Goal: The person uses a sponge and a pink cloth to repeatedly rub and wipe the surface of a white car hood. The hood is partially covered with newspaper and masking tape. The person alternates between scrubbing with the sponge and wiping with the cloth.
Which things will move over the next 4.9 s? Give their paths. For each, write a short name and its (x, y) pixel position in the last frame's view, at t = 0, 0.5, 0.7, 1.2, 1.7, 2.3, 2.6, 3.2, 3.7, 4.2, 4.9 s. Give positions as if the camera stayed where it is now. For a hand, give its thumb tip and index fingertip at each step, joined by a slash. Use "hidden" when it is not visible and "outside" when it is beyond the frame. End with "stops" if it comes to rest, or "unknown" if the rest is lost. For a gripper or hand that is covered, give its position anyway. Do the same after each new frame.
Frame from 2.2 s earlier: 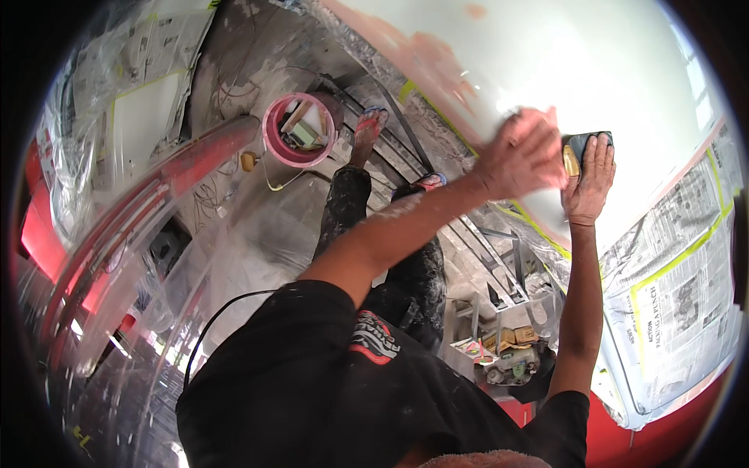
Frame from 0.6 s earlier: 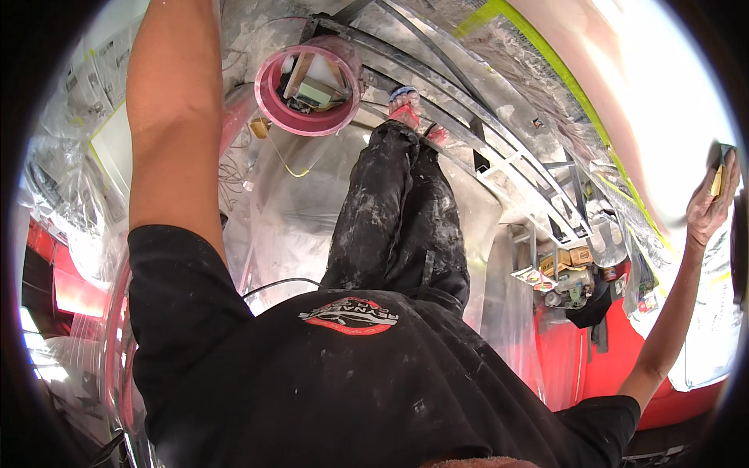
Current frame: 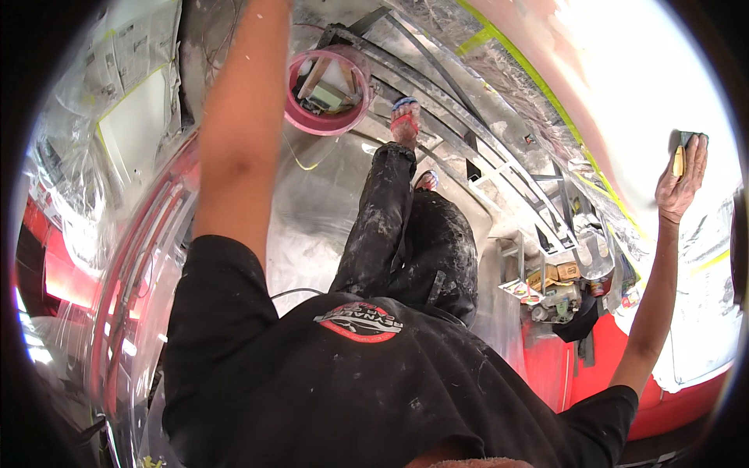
pink cloth: hidden (303, 91) (327, 87) (336, 72) (347, 82) (341, 80) (535, 69) (708, 159) (704, 111) (714, 175) hidden
black and yellow sanding sponge: (682, 152) (685, 157) (695, 164) hidden (726, 205) (692, 166) (666, 124) (645, 193) hidden hidden hidden
right hand: (679, 161)/(695, 134) (684, 157)/(698, 138) (691, 165)/(703, 148) (718, 204)/(726, 197) (710, 203)/(720, 197) (686, 170)/(701, 153) (663, 146)/(682, 123) (652, 206)/(651, 186) unknown

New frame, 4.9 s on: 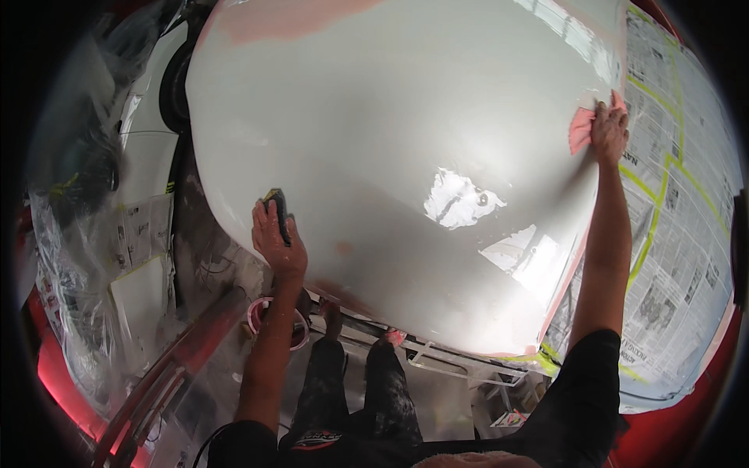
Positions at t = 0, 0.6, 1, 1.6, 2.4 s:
pink cloth: (591, 124) (464, 24) (325, 43) (439, 183) (352, 256)
black and yellow sanding sponge: (277, 213) (291, 216) (295, 219) (283, 208) (280, 196)
left hand: (290, 221)/(272, 202) (303, 226)/(285, 204) (311, 227)/(292, 206) (296, 216)/(280, 198) (292, 204)/(279, 189)
right hand: (591, 106)/(610, 103) outside (300, 23)/outside (430, 178)/(471, 145) (340, 275)/(356, 250)

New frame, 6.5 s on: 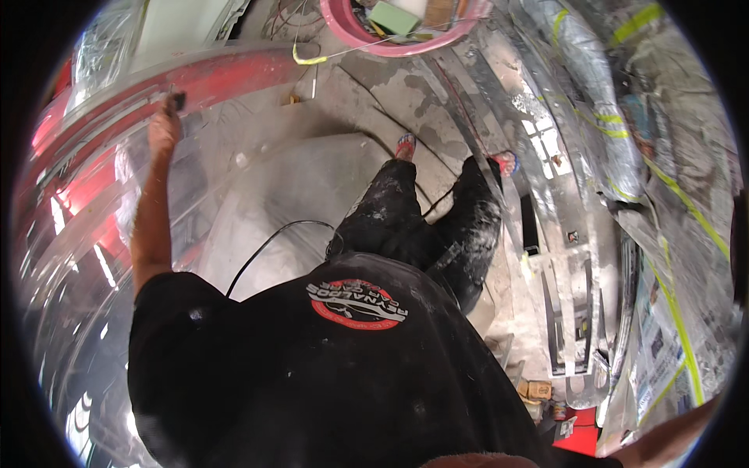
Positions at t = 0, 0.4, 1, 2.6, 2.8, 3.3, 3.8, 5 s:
pink cloth: hidden hidden (569, 102) (521, 2) hidden hidden (714, 333) (600, 279)
black and yellow sanding sponge: (177, 102) (348, 104) (298, 40) outside outside hidden hidden hidden
left hand: (171, 102)/(172, 96) (342, 101)/(341, 100) (289, 40)/(289, 30) outside outside unknown

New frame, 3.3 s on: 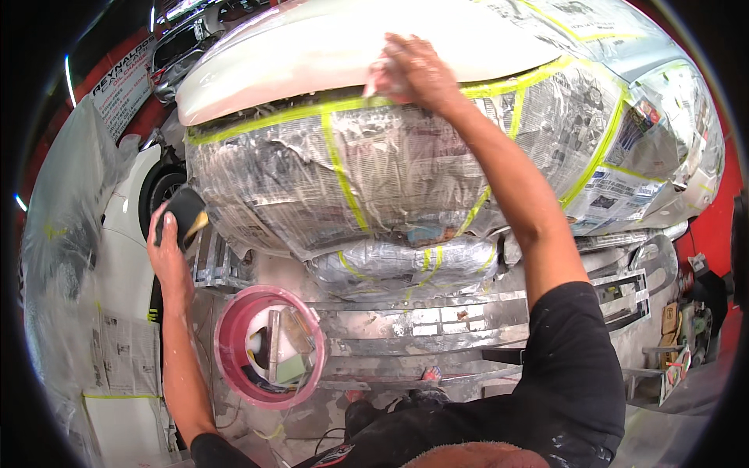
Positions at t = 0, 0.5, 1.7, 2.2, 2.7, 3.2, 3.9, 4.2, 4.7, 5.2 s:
pink cloth: (387, 77) (567, 172) (546, 317) (542, 321) (534, 318) (540, 303) (559, 233) (567, 137) (455, 60) (478, 61)
black and yellow sanding sponge: (185, 215) (310, 67) (522, 65) (508, 71) (480, 73) (449, 78) (425, 60) (255, 79) (242, 77) (241, 83)
left hand: (170, 210)/(177, 199) (320, 75)/(311, 56) (527, 66)/(529, 59) (507, 71)/(518, 58) (495, 74)/(507, 63) (433, 85)/(449, 71) (415, 85)/(429, 72) (274, 82)/(269, 69) (255, 87)/(252, 71) (245, 98)/(242, 86)
right hand: (393, 76)/(391, 48) (577, 165)/(575, 150) (546, 311)/(545, 303) (545, 313)/(543, 306) (541, 311)/(538, 301) (546, 295)/(543, 285) (571, 207)/(559, 197) (576, 113)/(560, 98) (455, 42)/(450, 33) (474, 38)/(472, 31)

